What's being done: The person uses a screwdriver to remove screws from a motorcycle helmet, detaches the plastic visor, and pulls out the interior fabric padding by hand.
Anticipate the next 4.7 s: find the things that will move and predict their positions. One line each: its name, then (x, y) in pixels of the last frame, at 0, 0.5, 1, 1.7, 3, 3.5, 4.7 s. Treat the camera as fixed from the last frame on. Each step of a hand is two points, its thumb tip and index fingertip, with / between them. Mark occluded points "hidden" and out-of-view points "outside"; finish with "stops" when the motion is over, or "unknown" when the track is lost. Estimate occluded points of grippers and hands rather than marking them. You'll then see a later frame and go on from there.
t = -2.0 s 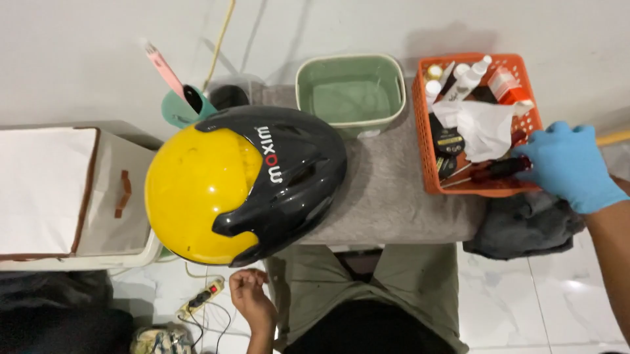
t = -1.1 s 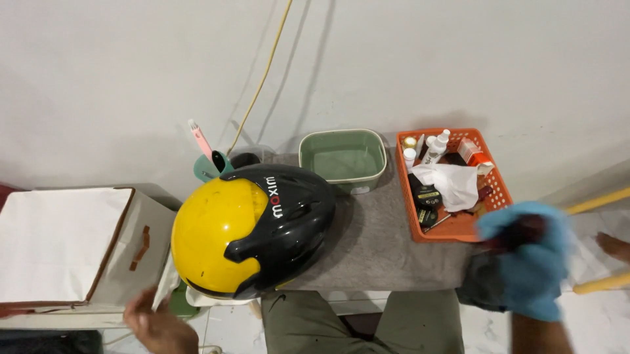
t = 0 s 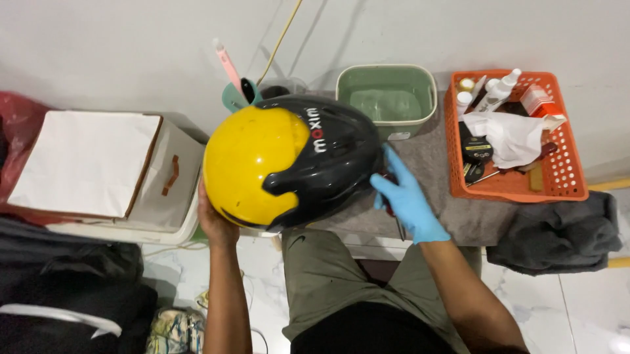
yellow and black motorcycle helmet: (292, 162) (294, 166) (296, 168) (324, 196) (330, 174) (329, 183) (331, 184)
large screwdriver with black and red handle: (392, 197) (397, 189) (405, 180) (452, 167) (531, 158) (402, 114) (398, 109)
left hand: (197, 189)/(206, 162) (205, 195)/(206, 164) (199, 209)/(211, 181) (234, 224)/(251, 235) (333, 200)/(322, 142) (354, 194)/(340, 139) (356, 194)/(341, 137)
right hand: (373, 177)/(385, 147) (382, 167)/(388, 136) (383, 159)/(390, 122) (426, 135)/(412, 123) (487, 141)/(480, 133) (426, 63)/(402, 80) (405, 52)/(414, 47)

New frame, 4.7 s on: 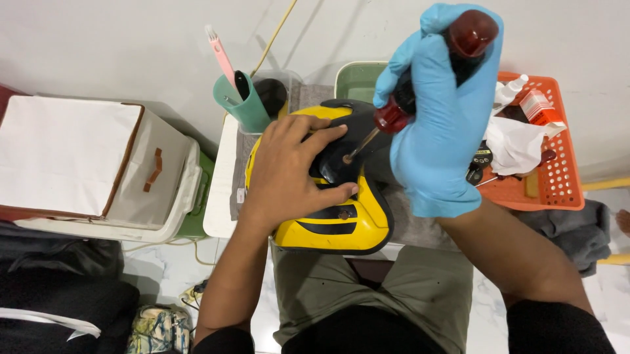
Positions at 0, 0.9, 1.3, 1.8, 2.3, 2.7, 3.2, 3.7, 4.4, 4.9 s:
large screwdriver with black and red handle: (411, 98) (396, 114) (397, 120) (388, 109) (393, 118) (389, 105) (391, 99) stops
left hand: (357, 188)/(343, 128) (359, 203)/(345, 119) (358, 206)/(345, 121) (357, 206)/(345, 121) (358, 204)/(347, 119) (358, 200)/(347, 117) (347, 174)/(349, 148) stops
right hand: (424, 36)/(434, 31) (431, 83)/(429, 55) (419, 53)/(443, 58) (398, 81)/(391, 51) (435, 128)/(378, 95) (404, 95)/(388, 60) (372, 94)/(381, 39) (371, 75)/(412, 61) (375, 55)/(429, 40) (414, 86)/(388, 38)

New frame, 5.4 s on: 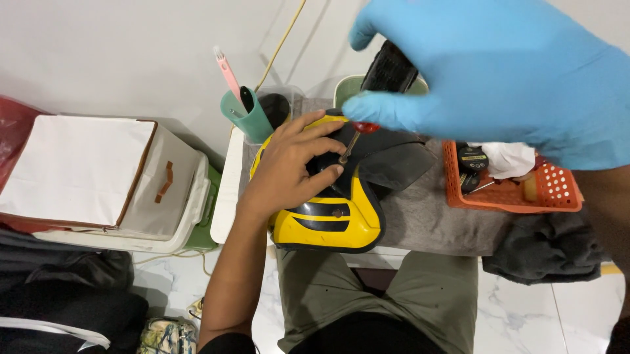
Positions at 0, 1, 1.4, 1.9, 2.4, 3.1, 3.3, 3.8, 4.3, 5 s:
large screwdriver with black and red handle: (378, 102) (381, 105) (385, 112) (380, 108) (381, 112) (379, 106) (378, 108) (376, 106) (385, 109) (410, 97)
small rusty metal screw: (343, 160) (339, 161) (343, 162) (345, 160) (348, 160) (347, 158) (344, 158) (346, 156) (352, 155) (363, 154)
right hand: (357, 107)/(371, 43) (380, 115)/(373, 49) (369, 109)/(410, 75) (412, 105)/(374, 49) (408, 102)/(380, 87) (369, 99)/(345, 53) (362, 89)/(381, 49) (383, 95)/(369, 54) (367, 83)/(403, 75) (415, 65)/(421, 57)

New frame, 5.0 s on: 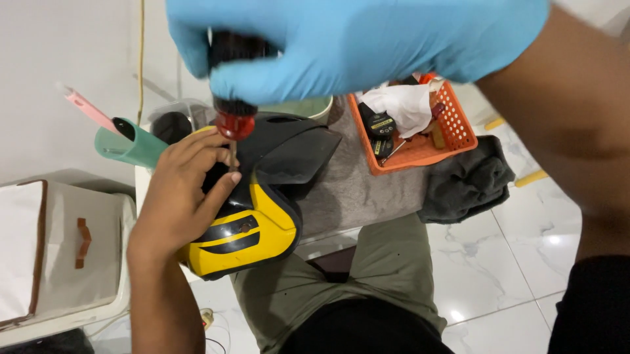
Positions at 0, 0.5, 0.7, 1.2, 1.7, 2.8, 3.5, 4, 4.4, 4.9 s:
yellow and black motorcycle helmet: (246, 193) (249, 190) (240, 189) (242, 191) (246, 196) (246, 196) (246, 196) (246, 196) (246, 196) (238, 205)
large screwdriver with black and red handle: (235, 106) (389, 73) (399, 143) (399, 201) (357, 188) (361, 192) (361, 192) (361, 192) (361, 192) (355, 194)
small rusty metal screw: (234, 168) hidden hidden hidden hidden hidden hidden hidden (423, 151) (423, 151)
left hand: (235, 174)/(232, 164) (240, 169)/(225, 161) (239, 169)/(221, 165) (232, 168)/(213, 169) (249, 155)/(220, 163) (366, 276)/(353, 286) (358, 263)/(339, 274) (322, 285)/(306, 297) (298, 300)/(281, 315) (253, 257)/(213, 266)
right hand: (220, 75)/(221, 64) (430, 48)/(404, 31) (427, 140)/(420, 118) (415, 218)/(422, 202) (350, 213)/(359, 200) (367, 282)/(364, 266) (449, 143)/(453, 147) (440, 148)/(443, 148) (435, 173)/(427, 158) (351, 223)/(356, 177)

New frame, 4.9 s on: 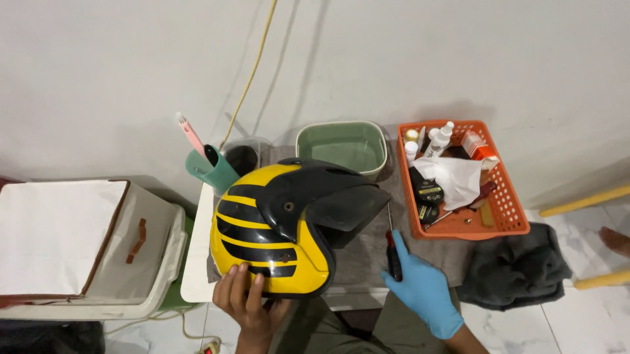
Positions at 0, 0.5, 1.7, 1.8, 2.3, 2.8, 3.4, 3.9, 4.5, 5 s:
yellow and black motorcycle helmet: (290, 228) (285, 231) (333, 238) (329, 230) (322, 224) (316, 220) (310, 228) stops
large screwdriver with black and red handle: (392, 246) (401, 250) (427, 220) (415, 206) (377, 186) (373, 187) (412, 174) (416, 186) (391, 179) (385, 182)
left hand: (289, 280)/(258, 277) (235, 263)/(219, 248) (296, 271)/(298, 269) (299, 277)/(304, 272) (310, 281)/(305, 270) (256, 285)/(242, 268) (321, 225)/(309, 203) (324, 229)/(311, 207) stops
right hand: (383, 273)/(396, 230) (402, 280)/(410, 238) (390, 235)/(393, 224) (383, 225)/(387, 211) (348, 211)/(356, 179) (354, 210)/(358, 183) (432, 195)/(414, 173) (424, 208)/(412, 161) (386, 188)/(388, 157) (379, 189)/(381, 164)

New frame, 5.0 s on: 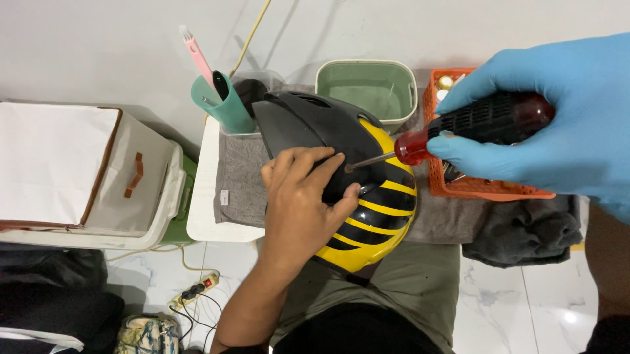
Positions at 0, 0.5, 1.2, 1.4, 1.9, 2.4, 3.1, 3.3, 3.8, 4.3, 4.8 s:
large screwdriver with black and red handle: (443, 136) (415, 131) (412, 123) (408, 132) (393, 121) (393, 125) (396, 117) (395, 119) (396, 123) (401, 108) (405, 118)
small rusty metal screw: (348, 168) (350, 169) (354, 170) (353, 170) (355, 171) (357, 172) stops
right hand: (441, 143)/(447, 113) (395, 96)/(513, 112) (393, 68)/(492, 120) (389, 106)/(505, 125) (356, 150)/(427, 112) (353, 131)/(425, 93) (378, 119)/(418, 87) (402, 119)/(387, 88) (410, 132)/(394, 77) (383, 123)/(421, 81) (380, 108)/(427, 82)

